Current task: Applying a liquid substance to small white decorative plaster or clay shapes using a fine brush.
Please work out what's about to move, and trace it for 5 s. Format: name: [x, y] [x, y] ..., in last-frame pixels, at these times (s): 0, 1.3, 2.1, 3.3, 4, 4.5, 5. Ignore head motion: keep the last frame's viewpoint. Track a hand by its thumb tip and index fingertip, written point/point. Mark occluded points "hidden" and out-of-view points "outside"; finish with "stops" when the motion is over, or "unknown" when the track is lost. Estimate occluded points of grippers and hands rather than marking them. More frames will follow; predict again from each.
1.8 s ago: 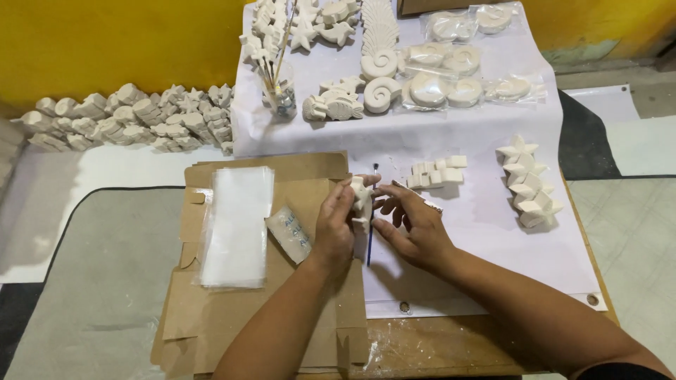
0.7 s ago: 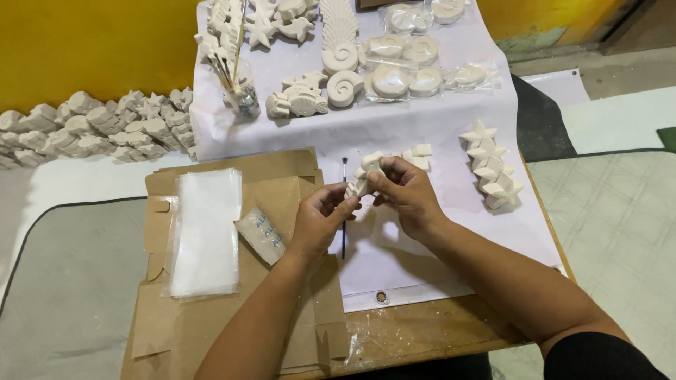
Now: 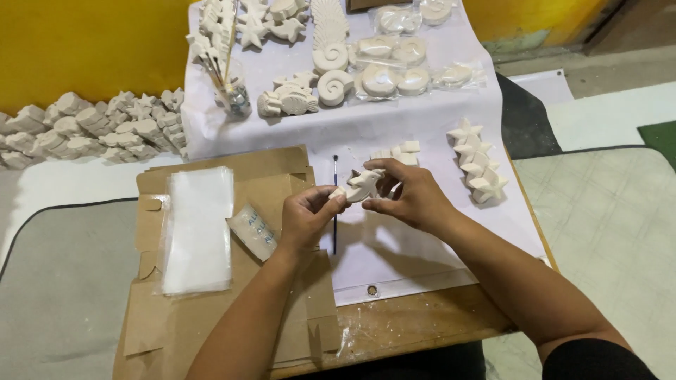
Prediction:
white plaster dolphin: [359, 187] [507, 211] [486, 210] stops
white plaster dolphin: [395, 151] [395, 151] [395, 151] [338, 192] [320, 182] [306, 178] [301, 179]
left hand: [347, 196]/[345, 191] [379, 226]/[373, 197] [355, 208]/[354, 196] [304, 180]/[345, 186] [309, 181]/[324, 172] [309, 177]/[311, 168] [307, 177]/[307, 170]
right hand: [368, 206]/[368, 167] [505, 226]/[515, 194] [510, 209]/[542, 171] [352, 188]/[355, 184] [416, 163]/[411, 147] [409, 182]/[410, 153] [413, 157]/[418, 158]

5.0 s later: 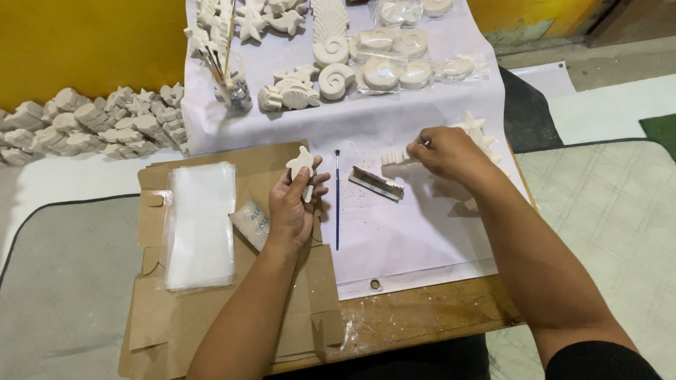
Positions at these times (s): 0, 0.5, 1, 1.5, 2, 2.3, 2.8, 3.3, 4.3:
white plaster dolphin: [301, 171] [301, 171] [301, 171] [301, 172] [298, 172] [298, 176] [309, 182] [315, 183] [314, 186]
white plaster dolphin: [401, 158] [407, 151] [408, 149] [407, 146] [403, 139] stops
folded sandpaper strip: [376, 184] [376, 184] [376, 184] [376, 184] [359, 183] [361, 149] [356, 170] stops
left hand: [306, 170]/[307, 162] [305, 169]/[304, 162] [307, 169]/[306, 164] [304, 169]/[305, 163] [276, 167]/[302, 154] [276, 165]/[306, 162] [285, 167]/[316, 164] [292, 170]/[322, 159] [290, 168]/[325, 157]
right hand: [413, 149]/[419, 149] [408, 124]/[428, 121] [420, 157]/[423, 133] [421, 134]/[432, 115] [366, 184]/[373, 174] [362, 141]/[359, 149] [360, 158]/[331, 159] [353, 176]/[352, 166] [348, 175]/[352, 169]

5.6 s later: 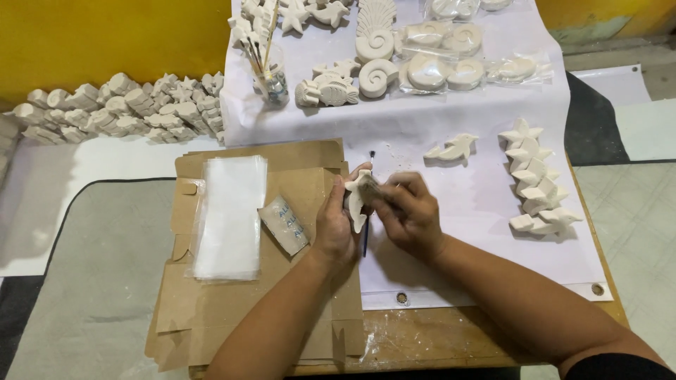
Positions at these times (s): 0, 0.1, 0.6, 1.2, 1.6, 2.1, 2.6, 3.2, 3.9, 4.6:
white plaster dolphin: [357, 199] [358, 200] [359, 201] [360, 191] [361, 199] [362, 191] [367, 187] [371, 188] [375, 193] [375, 200]
folded sandpaper strip: [378, 193] [377, 189] [380, 192] [371, 208] [382, 195] [377, 204] [373, 205] [376, 205] [392, 186] [395, 184]
left hand: [339, 177]/[368, 162] [341, 178]/[370, 162] [341, 179]/[369, 164] [339, 184]/[364, 167] [341, 183]/[368, 164] [348, 187]/[368, 164] [352, 189]/[372, 167] [354, 188]/[375, 167] [360, 190]/[379, 167] [358, 190]/[381, 169]
right hand: [374, 197]/[375, 191] [378, 195]/[377, 190] [378, 195]/[374, 192] [368, 211]/[368, 208] [372, 198]/[378, 196] [369, 202]/[377, 211] [367, 208]/[373, 215] [372, 199]/[378, 208] [389, 182]/[389, 197] [391, 180]/[395, 195]

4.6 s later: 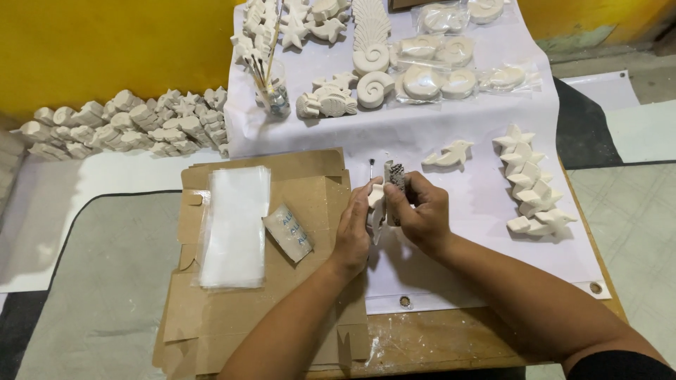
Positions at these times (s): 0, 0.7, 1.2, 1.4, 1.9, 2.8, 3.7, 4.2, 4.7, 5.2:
folded sandpaper strip: [394, 189] [374, 209] [386, 195] [382, 198] [372, 222] [372, 227] [377, 222] [386, 205] [372, 223] [389, 203]
right hand: [390, 185]/[394, 200] [368, 217]/[379, 225] [379, 198]/[385, 210] [377, 200]/[386, 212] [366, 222]/[382, 235] [364, 224]/[379, 238] [366, 217]/[381, 232] [379, 198]/[392, 215] [363, 223]/[382, 236] [381, 196]/[396, 213]

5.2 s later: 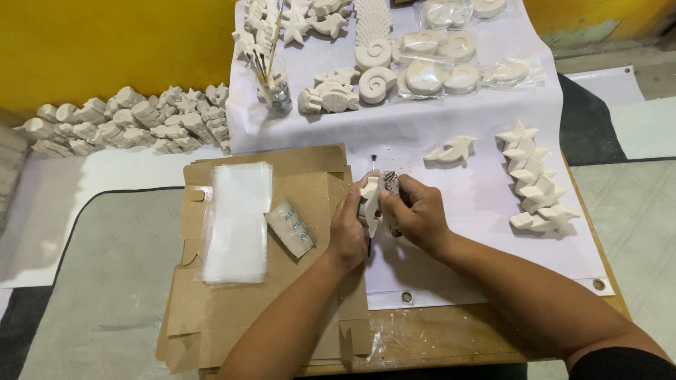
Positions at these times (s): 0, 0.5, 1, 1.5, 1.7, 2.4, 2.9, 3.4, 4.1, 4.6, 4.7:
folded sandpaper strip: [391, 198] [377, 223] [391, 200] [384, 207] [376, 220] [386, 204] [373, 222] [376, 225] [377, 222] [387, 205] [376, 220]
right hand: [383, 192]/[398, 209] [370, 210]/[379, 225] [383, 190]/[390, 206] [373, 203]/[387, 217] [367, 213]/[379, 229] [376, 202]/[396, 215] [365, 219]/[384, 233] [368, 215]/[384, 231] [370, 214]/[384, 229] [376, 196]/[388, 213] [368, 215]/[384, 229]

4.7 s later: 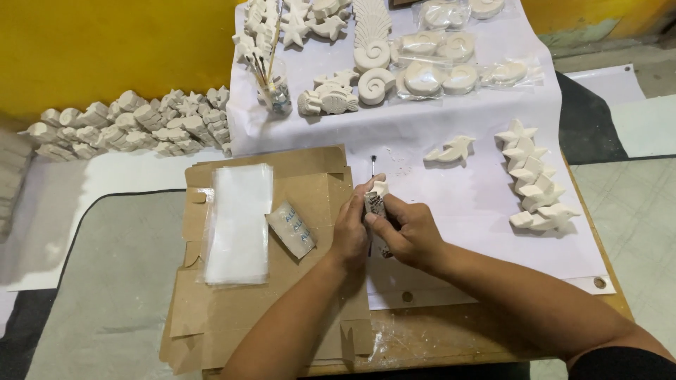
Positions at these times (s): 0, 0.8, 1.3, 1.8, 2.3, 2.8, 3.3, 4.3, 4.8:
white plaster dolphin: [379, 191] [367, 200] [359, 191] [355, 191] [357, 192] [359, 191] [363, 191] [365, 191] [366, 200]
folded sandpaper strip: [377, 220] [384, 204] [369, 216] [364, 226] [367, 224] [365, 220] [371, 224] [370, 229] [383, 205]
left hand: [360, 188]/[382, 175] [351, 191]/[374, 175] [340, 180]/[367, 166] [335, 174]/[360, 158] [338, 178]/[363, 158] [340, 178]/[368, 162] [345, 184]/[367, 166] [349, 187]/[368, 170] [353, 188]/[373, 173]
right hand: [369, 215]/[385, 229] [371, 208]/[388, 220] [362, 225]/[375, 232] [360, 238]/[372, 243] [361, 234]/[375, 242] [361, 229]/[377, 238] [364, 225]/[382, 235] [363, 223]/[378, 235] [375, 199]/[387, 215]

